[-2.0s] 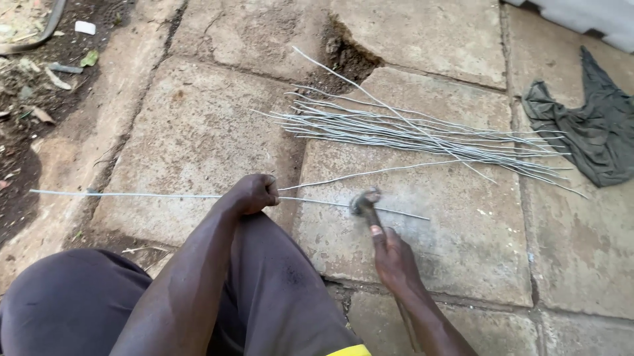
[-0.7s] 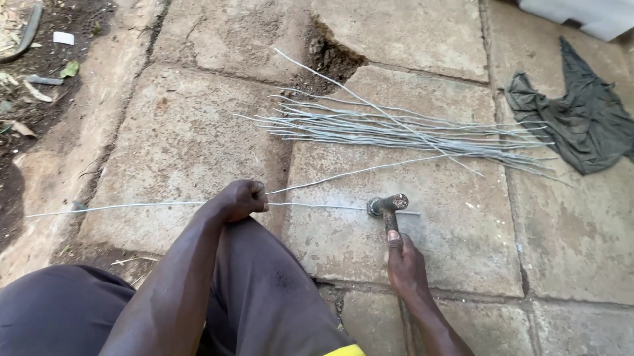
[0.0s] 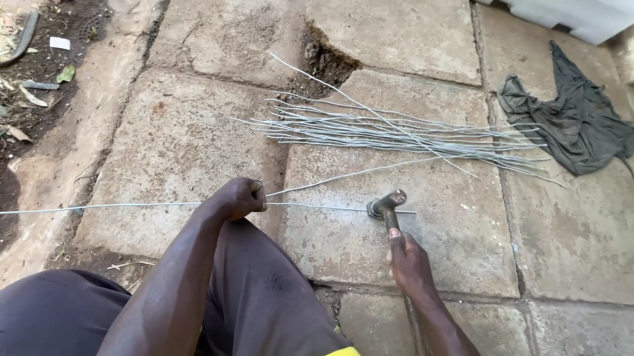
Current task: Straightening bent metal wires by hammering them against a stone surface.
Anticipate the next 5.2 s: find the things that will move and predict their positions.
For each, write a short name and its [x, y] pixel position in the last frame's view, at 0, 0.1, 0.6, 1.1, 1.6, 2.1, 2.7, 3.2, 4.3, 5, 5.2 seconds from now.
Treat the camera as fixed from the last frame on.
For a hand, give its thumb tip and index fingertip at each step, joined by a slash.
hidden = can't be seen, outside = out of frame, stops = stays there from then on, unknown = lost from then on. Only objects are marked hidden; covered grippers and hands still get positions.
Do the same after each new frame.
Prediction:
metal hammer: [392, 225] [402, 225] [418, 225] [406, 227] [396, 225] [381, 225] [370, 220] [356, 218] [344, 221] [372, 224] [373, 221]
single long silver wire: [206, 204] [203, 203] [207, 202] [250, 202] [260, 204] [267, 203] [266, 199] [268, 202] [281, 202] [265, 201] [266, 203]
left hand: [263, 209]/[259, 208] [263, 210]/[259, 209] [265, 210]/[261, 209] [273, 209]/[274, 206] [266, 207]/[263, 208] [266, 205]/[265, 202] [265, 203]/[267, 201] [269, 204]/[266, 205] [272, 205]/[276, 201] [276, 203]/[272, 205] [275, 206]/[272, 207]
right hand: [396, 234]/[388, 242] [404, 234]/[395, 241] [421, 234]/[409, 239] [409, 235]/[400, 244] [399, 237]/[392, 241] [386, 234]/[378, 246] [373, 229]/[368, 245] [358, 229]/[354, 234] [347, 229]/[338, 237] [375, 233]/[368, 239] [375, 230]/[368, 240]

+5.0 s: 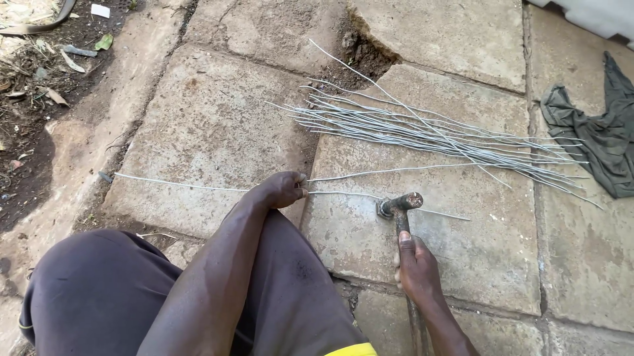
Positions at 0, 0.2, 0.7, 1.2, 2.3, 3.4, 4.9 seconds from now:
metal hammer: [402, 226] [403, 224] [399, 220] [390, 220] [368, 214] [392, 228] [426, 229]
right hand: [405, 236]/[395, 241] [406, 233]/[395, 242] [402, 229]/[394, 245] [392, 233]/[388, 242] [371, 225]/[367, 237] [395, 239]/[385, 256] [430, 239]/[419, 245]

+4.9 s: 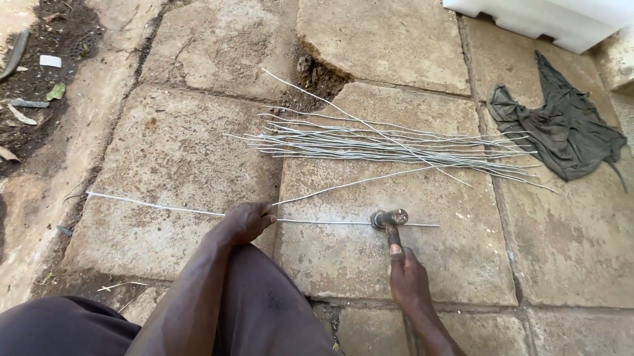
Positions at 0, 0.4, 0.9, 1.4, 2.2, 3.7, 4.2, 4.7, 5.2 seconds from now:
metal hammer: [393, 239] [410, 242] [427, 244] [353, 245] [341, 238] [385, 241] [370, 232] [351, 233] [333, 236]
single long silver wire: [263, 219] [261, 220] [260, 219] [269, 223] [271, 222] [313, 221] [310, 219] [314, 220] [316, 224]
right hand: [398, 248]/[390, 255] [413, 251]/[402, 263] [431, 250]/[417, 261] [358, 254]/[354, 268] [346, 248]/[340, 256] [389, 252]/[380, 267] [374, 242]/[369, 260] [354, 243]/[355, 243] [336, 247]/[336, 257]

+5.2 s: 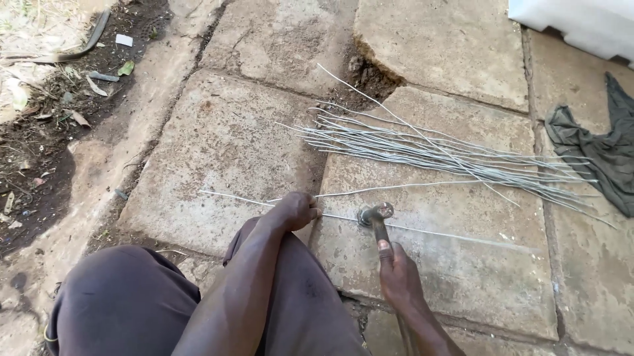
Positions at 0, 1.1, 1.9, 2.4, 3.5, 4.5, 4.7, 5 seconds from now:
metal hammer: [381, 235] [422, 246] [410, 244] [400, 242] [399, 238] [400, 243] [403, 245] [406, 243]
single long silver wire: [364, 222] [358, 218] [358, 220] [362, 222] [385, 223] [418, 228] [424, 235] [424, 239]
left hand: [317, 214]/[312, 218] [320, 212]/[311, 218] [321, 213]/[314, 220] [301, 210]/[291, 217] [289, 209]/[287, 212] [304, 206]/[299, 211] [307, 206]/[307, 207] [307, 211]/[310, 210]
right hand: [385, 246]/[381, 257] [425, 257]/[414, 273] [413, 254]/[405, 271] [404, 253]/[400, 266] [402, 247]/[397, 260] [403, 254]/[396, 273] [406, 255]/[398, 271] [410, 253]/[400, 267]

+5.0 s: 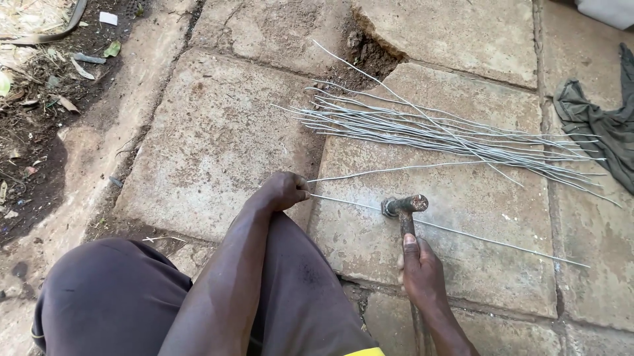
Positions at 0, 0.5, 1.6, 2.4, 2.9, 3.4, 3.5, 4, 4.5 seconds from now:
metal hammer: [407, 228] [389, 221] [354, 214] [358, 219] [414, 277] [419, 233] [417, 236] [410, 239] [418, 295]
single long silver wire: [426, 223] [425, 221] [434, 222] [454, 217] [449, 219] [458, 241] [458, 240] [459, 239] [472, 238]
left hand: [305, 198]/[307, 197] [309, 200]/[310, 197] [299, 200]/[297, 200] [310, 199]/[310, 206] [311, 202]/[309, 207] [308, 203]/[306, 205] [306, 203]/[307, 205] [308, 203]/[305, 205] [359, 192]/[350, 190]
right hand: [411, 239]/[401, 253] [392, 232]/[387, 238] [358, 223]/[358, 231] [361, 229]/[359, 239] [419, 290]/[413, 312] [423, 244]/[413, 255] [422, 246]/[412, 262] [413, 250]/[407, 260] [421, 310]/[422, 305]

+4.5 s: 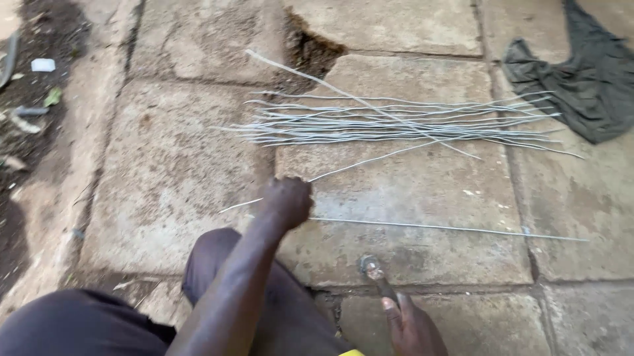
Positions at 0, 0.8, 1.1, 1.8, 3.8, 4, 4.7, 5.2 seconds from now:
metal hammer: [386, 291] [390, 294] [388, 294] [367, 283] [353, 231] [352, 233] [348, 238] [335, 234]
single long silver wire: [426, 226] [404, 110] [222, 153] [124, 202] [150, 195] [147, 194] [137, 200] [134, 197]
left hand: [309, 200]/[301, 198] [373, 150]/[383, 130] [248, 159]/[241, 154] [204, 201]/[211, 197] [207, 205]/[214, 194] [203, 203]/[211, 194] [202, 201]/[214, 200] [203, 202]/[216, 199]
right hand: [389, 307]/[393, 300] [394, 308]/[390, 289] [392, 311]/[389, 297] [374, 294]/[372, 295] [358, 239]/[352, 253] [358, 243]/[354, 254] [353, 249]/[348, 262] [341, 244]/[339, 253]

